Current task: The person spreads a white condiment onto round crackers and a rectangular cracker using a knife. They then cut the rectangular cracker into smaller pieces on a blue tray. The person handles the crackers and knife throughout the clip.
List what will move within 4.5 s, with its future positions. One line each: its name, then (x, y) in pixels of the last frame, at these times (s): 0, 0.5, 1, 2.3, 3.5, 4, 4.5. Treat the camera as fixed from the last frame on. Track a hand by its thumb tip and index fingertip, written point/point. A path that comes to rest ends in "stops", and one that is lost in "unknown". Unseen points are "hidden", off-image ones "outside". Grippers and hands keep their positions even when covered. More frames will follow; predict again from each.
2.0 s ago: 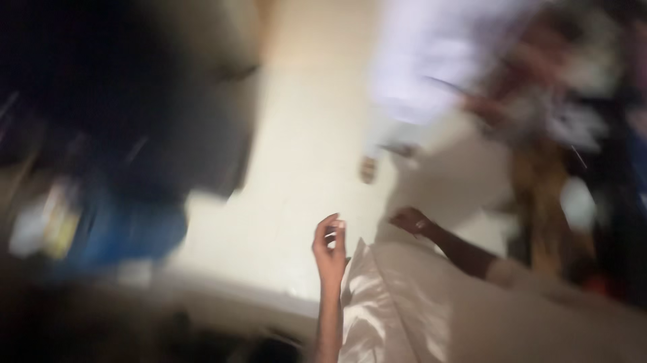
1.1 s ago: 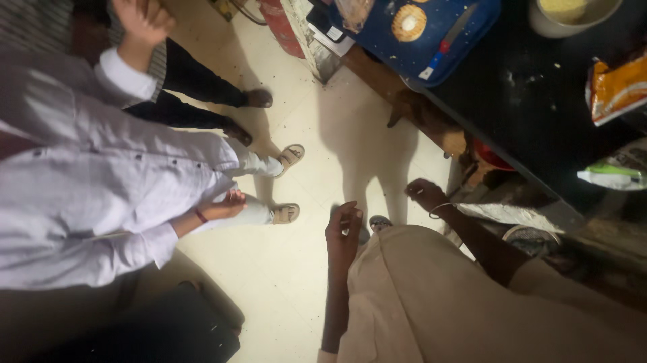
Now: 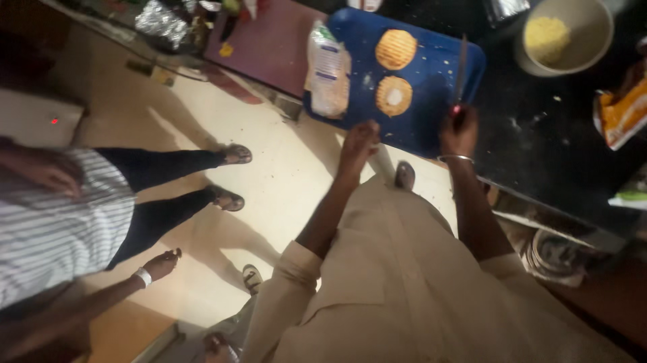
knife with red and blue handle: (460, 91) (429, 78) (410, 76) (438, 121) (452, 123) (450, 118) (451, 113)
round toasted bun half (cracker) with white condiment: (393, 96) (392, 101) (392, 103) (382, 128) (381, 140) (351, 153) (367, 145)
left hand: (375, 129)/(373, 125) (374, 100)/(382, 111) (375, 93)/(389, 104) (352, 124)/(382, 112) (355, 137)/(376, 124) (326, 160)/(344, 140) (337, 146)/(363, 130)
right hand: (450, 102)/(455, 103) (414, 84)/(423, 82) (403, 84)/(410, 81) (438, 143)/(440, 136) (452, 135)/(450, 131) (456, 131)/(457, 126) (461, 127)/(461, 124)

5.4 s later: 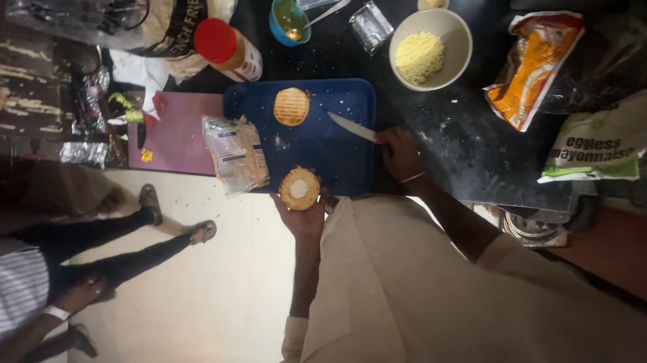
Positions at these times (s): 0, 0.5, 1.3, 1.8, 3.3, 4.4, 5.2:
round toasted bun half (cracker) with white condiment: (299, 189) (313, 189) (336, 176) (338, 149) (344, 149) stops
clear printed plastic bun packet: (237, 153) (237, 153) (237, 153) (237, 153) (248, 127) (242, 133) (247, 135)
left hand: (270, 196)/(296, 172) (328, 192)/(310, 178) (350, 187)/(326, 165) (307, 187)/(318, 178) (262, 152)/(256, 140) (260, 176)/(252, 159) outside
right hand: (388, 149)/(380, 139) (355, 190)/(352, 148) (346, 193)/(334, 148) (344, 165)/(336, 129) (279, 165)/(277, 143) (264, 190)/(260, 181) (261, 167)/(260, 160)

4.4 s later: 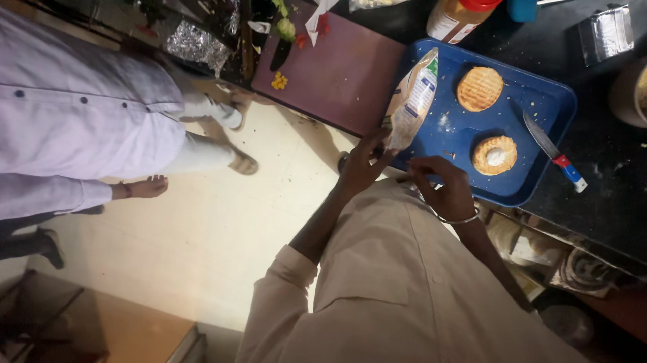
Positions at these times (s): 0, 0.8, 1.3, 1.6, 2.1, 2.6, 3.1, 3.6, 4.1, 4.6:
knife with red and blue handle: (553, 151) (553, 151) (553, 151) (553, 151) (548, 147) (534, 151) (525, 144) (523, 148) (516, 154) (516, 154)
round toasted bun half (cracker) with white condiment: (494, 155) (494, 155) (494, 155) (494, 155) (494, 155) (494, 155) (494, 157) (479, 150) (469, 152) (468, 149)
left hand: (394, 153)/(387, 130) outside (146, 184)/(145, 184) (359, 124)/(359, 126) (472, 145)/(471, 143) (456, 140)/(445, 148) (462, 137)/(459, 152) (440, 127)/(467, 136) (427, 131)/(452, 136) (425, 129)/(450, 133)
right hand: (416, 174)/(416, 162) (410, 145)/(409, 136) (395, 178)/(398, 170) (433, 183)/(444, 181) (569, 164)/(586, 153) (535, 166)/(539, 160) (507, 164)/(510, 159) (516, 169)/(523, 157) (569, 137)/(605, 124) (574, 134)/(608, 129)

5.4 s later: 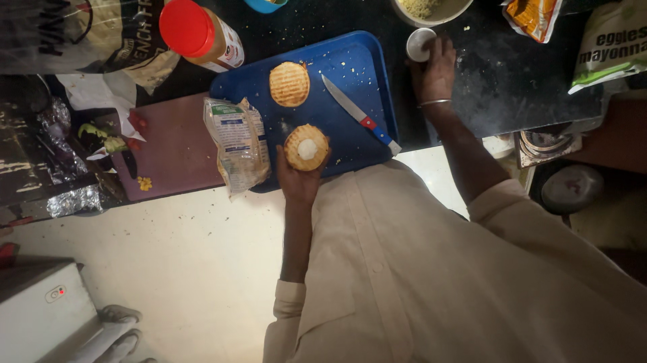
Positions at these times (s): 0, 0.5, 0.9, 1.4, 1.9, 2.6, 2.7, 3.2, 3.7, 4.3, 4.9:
knife with red and blue handle: (361, 116) (361, 116) (361, 116) (353, 113) (377, 133) (382, 130) (385, 128) (418, 118) (432, 114) (439, 120) (446, 122)
round toasted bun half (cracker) with white condiment: (306, 148) (321, 144) (338, 133) (329, 132) (324, 124) (346, 93) (351, 91) (387, 74) (372, 84) (376, 120) (389, 114)
small white cup: (422, 44) (418, 59) (412, 88) (409, 82) stops
left hand: (276, 147)/(302, 131) (289, 140)/(317, 125) (304, 127)/(335, 113) (296, 127)/(323, 109) (289, 122)/(315, 100) (334, 93)/(321, 70) (334, 90)/(330, 65) (377, 64)/(372, 41) (356, 70)/(354, 51) (351, 106)/(376, 100) (360, 105)/(391, 98)
right hand: (408, 59)/(426, 32) (415, 60)/(425, 45) (410, 88)/(414, 74) (369, 132)/(371, 122) (387, 148)/(390, 140) (393, 148)/(387, 158) (396, 145)/(391, 155) (425, 134)/(424, 150) (442, 133)/(443, 118) (454, 140)/(443, 126) (464, 142)/(453, 130)

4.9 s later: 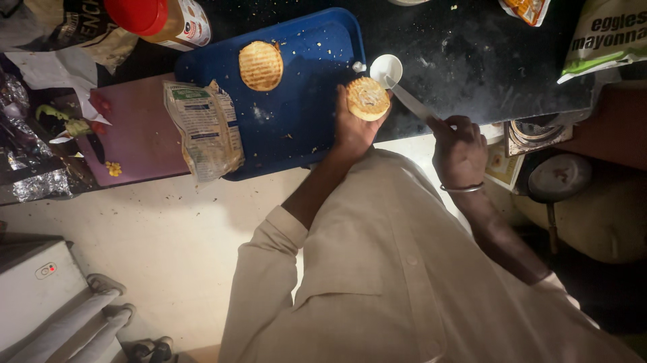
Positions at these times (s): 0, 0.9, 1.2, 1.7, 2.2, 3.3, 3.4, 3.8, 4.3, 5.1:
knife with red and blue handle: (421, 111) (383, 121) (414, 95) (412, 59) (402, 68) (420, 78) (418, 86) (438, 80) (449, 80) (453, 76)
round toasted bun half (cracker) with white condiment: (368, 99) (331, 104) (296, 115) stops
left hand: (338, 88)/(371, 81) (297, 100)/(335, 87) (283, 107)/(276, 93) (343, 114)/(333, 99) (344, 150)/(349, 165) (346, 149)/(337, 148) (345, 148)/(336, 148) (345, 147)/(341, 146) (339, 149)/(346, 146) (340, 148)/(349, 146)
right hand: (439, 131)/(429, 119) (399, 135)/(398, 126) (408, 113)/(415, 110) (386, 72)/(413, 54) (419, 81)/(419, 73) (441, 67)/(450, 63) (437, 80)/(447, 75) (460, 78)/(457, 79) (461, 88)/(458, 76) (468, 86)/(467, 76)

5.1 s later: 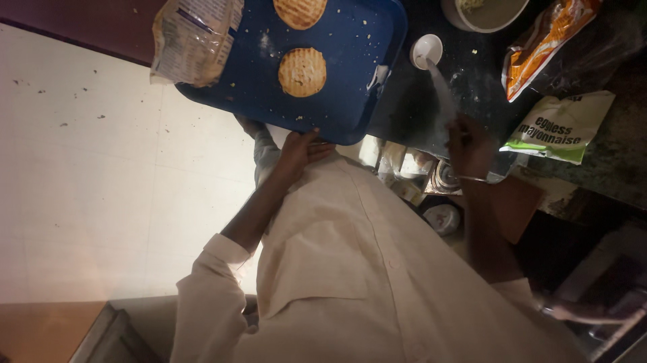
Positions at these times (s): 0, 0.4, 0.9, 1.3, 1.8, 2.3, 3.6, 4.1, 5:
knife with red and blue handle: (450, 111) (457, 123) (419, 126) (419, 103) (439, 83) (422, 128) (400, 98) (394, 86) (405, 130)
left hand: (316, 128)/(322, 129) (317, 129)/(322, 126) (320, 131)/(319, 122) (325, 131)/(332, 130) (329, 130)/(336, 131) (320, 132)/(326, 129) (325, 130)/(331, 130) (311, 126)/(314, 124) (307, 127)/(314, 128)
right hand: (453, 126)/(454, 117) (461, 142)/(458, 140) (432, 142)/(428, 129) (424, 112)/(428, 112) (450, 102)/(453, 93) (427, 139)/(420, 142) (408, 115)/(403, 108) (386, 108)/(391, 94) (406, 146)/(402, 139)

